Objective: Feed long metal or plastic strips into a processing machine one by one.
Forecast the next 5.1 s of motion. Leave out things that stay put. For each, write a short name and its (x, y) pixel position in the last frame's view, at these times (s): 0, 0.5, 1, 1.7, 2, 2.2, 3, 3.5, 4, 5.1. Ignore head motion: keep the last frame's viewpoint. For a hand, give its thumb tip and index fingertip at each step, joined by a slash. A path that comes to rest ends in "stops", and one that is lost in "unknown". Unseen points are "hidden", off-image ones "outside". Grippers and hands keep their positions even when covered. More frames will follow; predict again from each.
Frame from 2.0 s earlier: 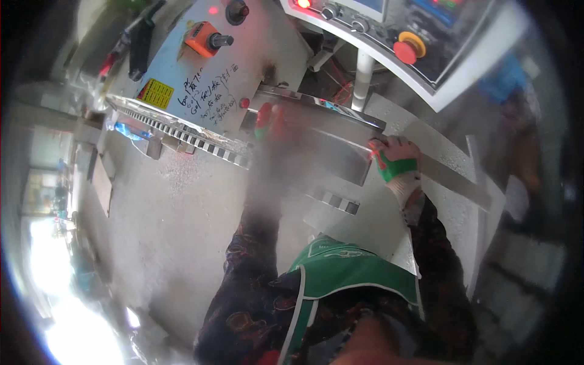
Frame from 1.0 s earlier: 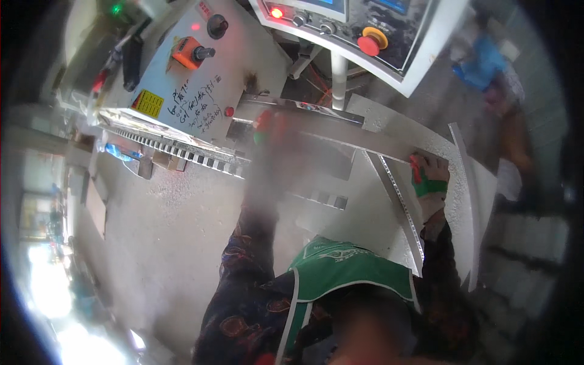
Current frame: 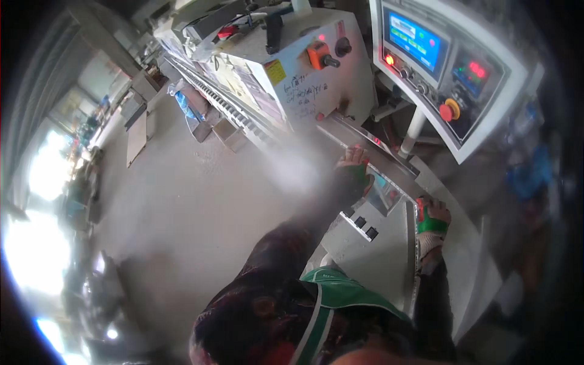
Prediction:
long grey strip: (363, 153) (347, 142) (338, 137) (364, 144) (364, 144) (364, 144) hidden hidden hidden hidden
long grey strip: (411, 246) (411, 246) (412, 265) (413, 287) (409, 298) (412, 296) (410, 240) (408, 202) (406, 198) (413, 196)
left hand: (368, 180)/(368, 155) (325, 243)/(326, 219) (289, 256)/(288, 239) (305, 264)/(310, 246) (334, 265)/(341, 249) (349, 269)/(359, 253) (373, 235)/(375, 220) (367, 187)/(363, 175) (357, 189)/(359, 179) (373, 169)/(364, 155)
right hand: (421, 206)/(423, 199) (405, 192)/(410, 182) (377, 166)/(380, 160) (413, 286)/(431, 279) (405, 304)/(419, 299) (407, 306)/(416, 302) (421, 302)/(439, 282) (427, 237)/(437, 213) (424, 219)/(430, 201) (424, 218)/(427, 202)

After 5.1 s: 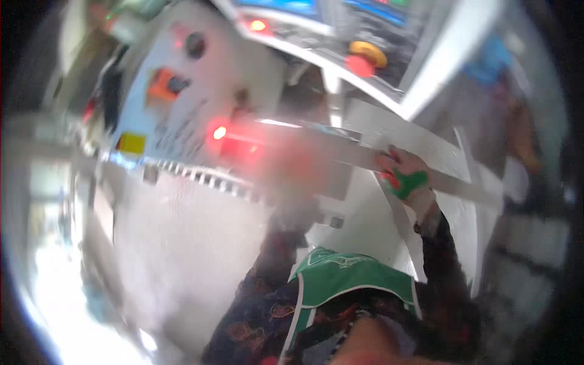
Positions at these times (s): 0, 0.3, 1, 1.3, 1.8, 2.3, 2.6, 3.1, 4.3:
long grey strip: (363, 157) (336, 156) (346, 157) (344, 155) (341, 153) (340, 154) (339, 154) (331, 154) (315, 150)
left hand: (302, 154)/(286, 142) (303, 155)/(293, 142) (306, 154)/(295, 143) (305, 155)/(295, 143) (308, 156)/(293, 143) (299, 156)/(291, 145) (294, 156)/(286, 145) (262, 141)/(258, 132) (271, 143)/(266, 139)
right hand: (386, 175)/(381, 157) (400, 178)/(396, 157) (401, 178)/(396, 159) (401, 179)/(397, 159) (401, 178)/(395, 160) (401, 176)/(392, 160) (395, 175)/(388, 161) (358, 164)/(352, 153) (380, 170)/(382, 159)

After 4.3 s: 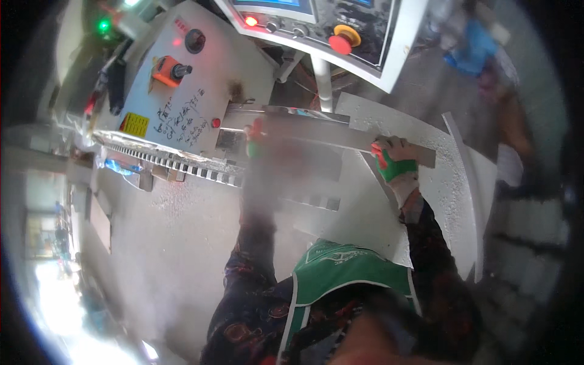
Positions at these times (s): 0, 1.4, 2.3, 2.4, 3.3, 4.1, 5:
long grey strip: (319, 131) (271, 135) (259, 137) (256, 136) (257, 120) hidden hidden
long grey strip: (383, 184) (383, 184) hidden hidden (413, 212) (418, 199) (361, 155)
left hand: (276, 131)/(271, 127) (334, 232)/(331, 208) (325, 261)/(319, 242) (322, 263)/(316, 244) (353, 258)/(358, 235) (359, 249)/(361, 226) (322, 166)/(307, 150)
right hand: (381, 155)/(383, 144) (355, 143)/(354, 132) (320, 142)/(318, 128) (338, 152)/(337, 137) (414, 240)/(420, 234) (421, 242)/(426, 235) (400, 186)/(392, 162)

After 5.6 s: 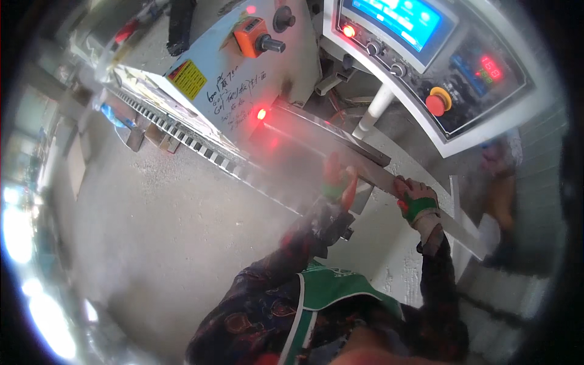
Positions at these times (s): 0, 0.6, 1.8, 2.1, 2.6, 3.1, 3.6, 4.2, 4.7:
long grey strip: (374, 173) (370, 171) (371, 172) (373, 174) (379, 175) (369, 169) (354, 164) (352, 164) (352, 159)
left hand: (351, 171)/(331, 156) (349, 173)/(335, 155) (333, 166)/(321, 153) (333, 164)/(325, 151) (333, 157)/(327, 148) (305, 132)/(303, 130) (316, 161)/(318, 149) (290, 144)/(284, 131) (351, 196)/(355, 170)
right hand: (400, 206)/(401, 186) (410, 211)/(410, 188) (402, 204)/(401, 188) (400, 204)/(398, 187) (397, 200)/(396, 189) (370, 183)/(369, 175) (340, 165)/(337, 157) (410, 208)/(414, 199) (397, 200)/(401, 193)

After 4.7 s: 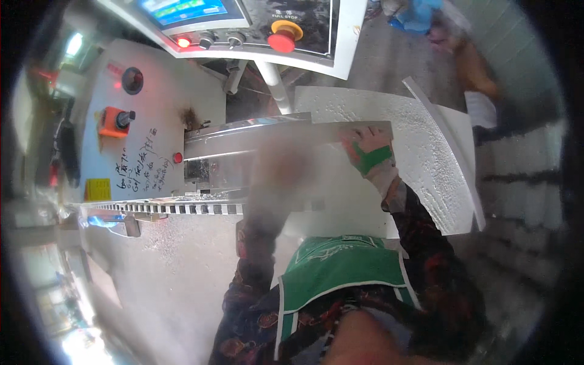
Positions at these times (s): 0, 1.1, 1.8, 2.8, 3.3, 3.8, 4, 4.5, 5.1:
long grey strip: (278, 137) (256, 140) (222, 141) hidden hidden hidden hidden hidden hidden
long grey strip: (454, 146) (454, 146) (441, 138) (323, 172) (320, 171) (315, 155) (316, 145) (314, 137) (310, 137)
left hand: (298, 171)/(287, 146) (311, 178)/(293, 151) (261, 160)/(260, 159) (204, 153)/(207, 156) (239, 179)/(236, 169) (292, 165)/(275, 152) (295, 145)/(278, 138) (291, 144)/(274, 139) (290, 149)/(278, 141)
right hand: (350, 143)/(349, 134) (400, 147)/(405, 133) (449, 163)/(452, 155) (408, 195)/(410, 170) (395, 179)/(391, 152) (371, 158)/(362, 131) (367, 152)/(359, 128) (366, 143)/(351, 119) (353, 145)/(340, 126)

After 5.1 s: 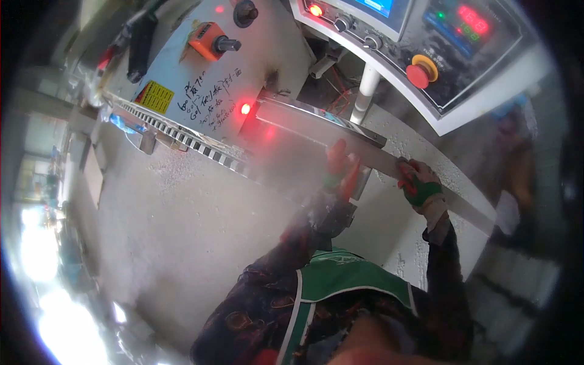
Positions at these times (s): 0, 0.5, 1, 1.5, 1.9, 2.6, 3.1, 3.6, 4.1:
long grey strip: (376, 159) (378, 159) (378, 159) (376, 158) (374, 158) (366, 150) (343, 140) (330, 140) (329, 136)
left hand: (348, 157)/(341, 144) (339, 152)/(333, 140) (334, 153)/(331, 141) (338, 150)/(333, 138) (341, 152)/(332, 139) (300, 124)/(300, 117) (310, 139)/(308, 133) (271, 123)/(274, 122) (323, 145)/(321, 136)
right hand: (401, 185)/(401, 163) (403, 186)/(403, 164) (411, 189)/(410, 174) (411, 189)/(409, 174) (412, 189)/(409, 174) (382, 169)/(383, 159) (342, 155)/(340, 141) (389, 184)/(390, 169) (390, 176)/(392, 166)

